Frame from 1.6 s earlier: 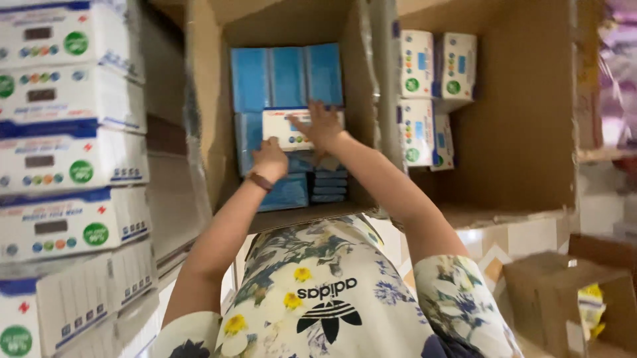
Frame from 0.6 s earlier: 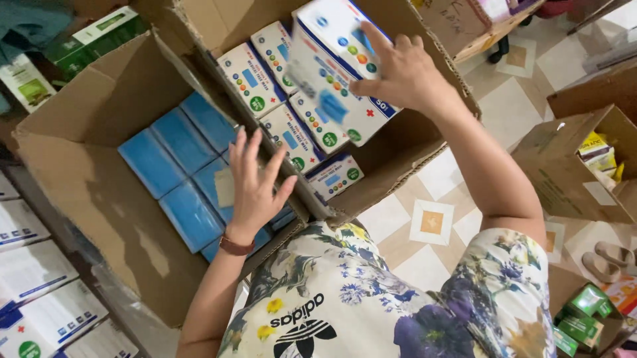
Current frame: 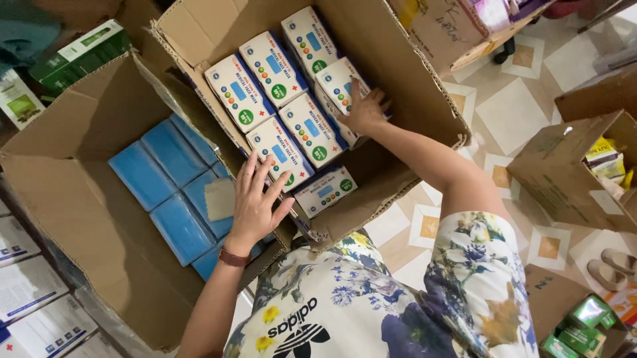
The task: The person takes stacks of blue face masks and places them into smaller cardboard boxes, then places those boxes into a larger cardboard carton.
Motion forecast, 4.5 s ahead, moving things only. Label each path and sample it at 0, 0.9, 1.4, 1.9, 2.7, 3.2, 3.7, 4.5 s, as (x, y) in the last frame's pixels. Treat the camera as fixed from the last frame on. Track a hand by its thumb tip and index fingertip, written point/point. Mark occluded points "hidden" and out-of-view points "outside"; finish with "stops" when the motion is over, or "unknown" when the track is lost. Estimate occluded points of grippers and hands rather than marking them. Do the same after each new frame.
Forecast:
white medical face mask box: (341, 92) (296, 157) stops
white medical face mask box: outside outside outside outside outside outside (142, 200) (114, 202)
white wiping cloth: (219, 199) (219, 199) (219, 199) (219, 199) (219, 199) (219, 199) (219, 199) (233, 189)
left hand: (294, 197)/(289, 172) (287, 190)/(276, 181) (149, 230)/(141, 230) outside outside (38, 348)/(18, 351) (142, 270)/(69, 279) (82, 269)/(26, 266)
right hand: (338, 122)/(354, 80) (302, 131)/(287, 109) (183, 221)/(158, 225) (198, 270)/(179, 274) (165, 262)/(148, 266) (102, 292)/(85, 255) (165, 203)/(165, 179) (224, 204)/(211, 178)

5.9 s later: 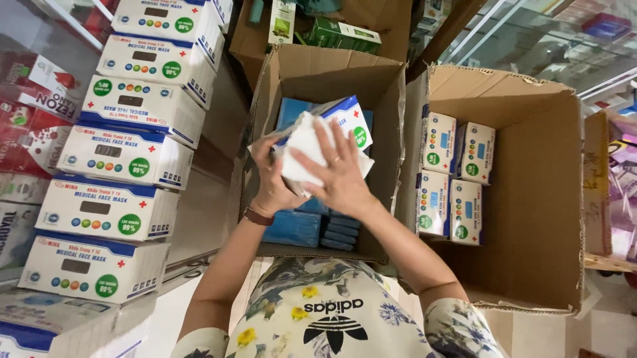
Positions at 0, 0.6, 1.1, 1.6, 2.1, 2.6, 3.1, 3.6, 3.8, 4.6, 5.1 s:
white medical face mask box: (326, 137) (320, 146) (315, 139) (305, 142) (299, 160) (321, 127) (313, 107) (319, 110) (314, 106) (314, 127) (316, 121)
white wiping cloth: (311, 154) (400, 122) (304, 177) (371, 133) (358, 139) (370, 130) (346, 170) (331, 142) (318, 165) (350, 181) (362, 153)
left hand: (322, 186)/(281, 155) (288, 152)/(267, 125) (264, 140)/(260, 129) (255, 145)/(256, 129) (241, 149)/(260, 132) (264, 132)/(289, 133) (254, 122)/(286, 108) (267, 127)/(304, 123) (260, 125)/(292, 116) (294, 135)/(263, 129) (309, 161)/(272, 111)
right hand: (301, 183)/(293, 151) (403, 118)/(400, 109) (294, 207)/(276, 182) (367, 135)/(377, 115) (350, 152)/(353, 120) (372, 127)/(344, 120) (347, 144)/(327, 145) (319, 159)/(327, 130) (313, 186)/(298, 168) (347, 192)/(330, 172) (364, 167)/(350, 125)

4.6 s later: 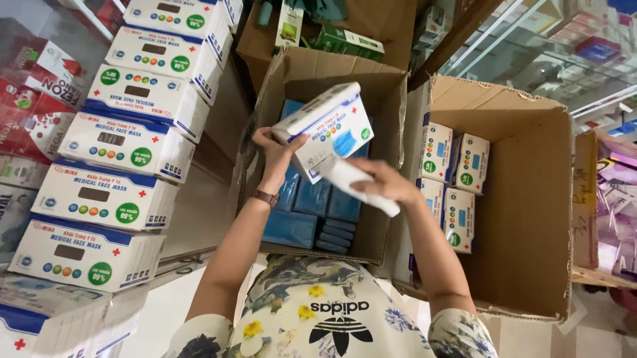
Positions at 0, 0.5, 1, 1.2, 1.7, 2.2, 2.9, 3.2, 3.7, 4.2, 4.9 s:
white medical face mask box: (323, 129) (327, 123) (343, 128) (345, 127) (333, 127) (331, 133) (324, 134) (325, 115) (346, 101) (350, 109) (347, 111)
white wiping cloth: (356, 184) (370, 156) (405, 143) (397, 157) (393, 173) (389, 173) (386, 175) (412, 113) (409, 137) (409, 157) (398, 155)
left hand: (303, 137)/(272, 129) (316, 162)/(283, 112) (320, 171)/(295, 118) (320, 174)/(290, 115) (288, 141)/(285, 112) (282, 137)/(279, 131) (289, 132)/(287, 116) (284, 108)/(283, 89) (306, 94)/(312, 79) (324, 110)/(328, 98) (293, 120)/(287, 120)
right hand: (353, 194)/(337, 174) (370, 171)/(359, 129) (368, 139)/(388, 123) (387, 130)/(391, 123) (396, 131)/(389, 130) (398, 132)/(394, 127) (381, 140)/(380, 127) (380, 128)/(395, 101) (380, 120)/(397, 115) (395, 146)/(399, 132) (408, 147)/(411, 122)

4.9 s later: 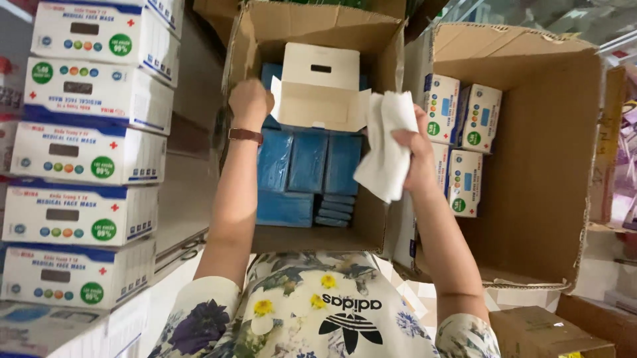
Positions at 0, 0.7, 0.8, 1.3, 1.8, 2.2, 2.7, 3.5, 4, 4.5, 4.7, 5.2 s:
white wiping cloth: (386, 144) (363, 138) (361, 138) (361, 137) (347, 133) (274, 180) (297, 147) (333, 158) (349, 136) (336, 141) (315, 142) (307, 174)
wrapped stack of blue face masks: (274, 161) (274, 161) (270, 153) (281, 188) (295, 139) (304, 129) (280, 148) (282, 127) (268, 128) (307, 171) (303, 174) (274, 128)
left hand: (266, 93)/(260, 92) (291, 175)/(273, 133) (291, 181)/(277, 136) (296, 180)/(282, 140) (268, 132)/(312, 118) (261, 138)/(317, 125) (254, 138)/(301, 117) (257, 134)/(258, 103) (255, 133)/(273, 111) (294, 143)/(327, 134) (289, 150)/(323, 133) (247, 125)/(268, 100)
right hand: (398, 137)/(402, 101) (383, 120)/(357, 112) (382, 118)/(355, 113) (383, 118)/(356, 110) (351, 134)/(366, 98) (257, 214)/(246, 180) (285, 174)/(300, 134) (324, 167)/(323, 152) (347, 143)/(350, 125) (315, 159)/(332, 123) (298, 175)/(321, 129) (299, 189)/(308, 156)

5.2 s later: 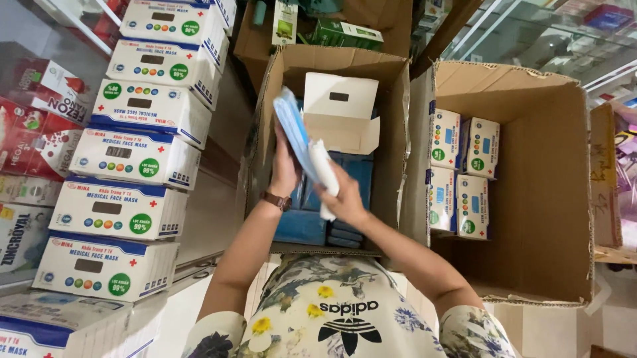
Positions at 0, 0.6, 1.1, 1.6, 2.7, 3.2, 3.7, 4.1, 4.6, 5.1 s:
white wiping cloth: (323, 174) (404, 130) (412, 127) (411, 124) (413, 122) (412, 122) (414, 119) (415, 119) (413, 122) (342, 148)
wrapped stack of blue face masks: (296, 134) (316, 96) (353, 106) (342, 116) (341, 121) (337, 132) stops
wrapped stack of blue face masks: hidden hidden (300, 221) (300, 221) (300, 221) (300, 221) (300, 221) (303, 221) (343, 148) (343, 132)
left hand: (274, 130)/(291, 113) (291, 104)/(291, 94) (335, 115)/(337, 104) (339, 120)/(344, 117) (352, 132)/(335, 127) (339, 153)/(336, 151) (303, 216)/(301, 212) (299, 212)/(298, 209) (333, 155)/(328, 138) (316, 135)/(345, 131)
right hand: (316, 188)/(324, 158) (397, 135)/(408, 120) (411, 124)/(418, 116) (411, 123)/(415, 114) (413, 122)/(416, 115) (412, 121)/(414, 114) (414, 119)/(419, 108) (415, 117)/(424, 104) (413, 122)/(419, 111) (330, 172)/(346, 138)

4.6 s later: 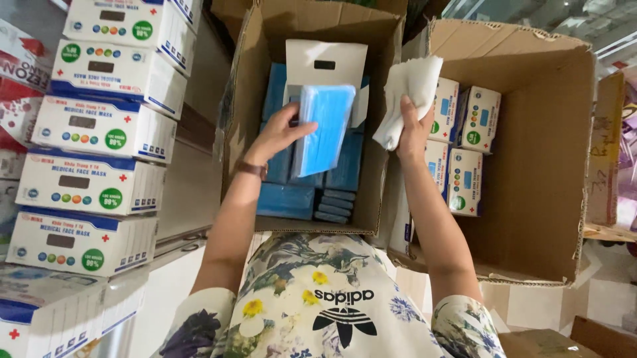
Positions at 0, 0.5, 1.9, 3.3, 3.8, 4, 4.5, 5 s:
white wiping cloth: (407, 99) (324, 128) (337, 144) (350, 113) (335, 136) (377, 109) (417, 103) (415, 103)
wrapped stack of blue face masks: (322, 129) (321, 113) (310, 116) (326, 154) (307, 115) (301, 104) (338, 71) (340, 103)
left hand: (317, 134)/(314, 115) (298, 112)/(332, 108) (276, 102)/(293, 83) (319, 130)/(346, 128) (297, 108)/(307, 89) (293, 102)/(280, 71) (350, 98)/(302, 52) (337, 130)/(354, 87)
right hand: (406, 101)/(414, 88) (311, 154)/(329, 118) (324, 167)/(336, 122) (332, 134)/(349, 98) (328, 144)/(330, 117) (377, 109)/(382, 97) (435, 98)/(419, 93) (433, 97)/(420, 91)

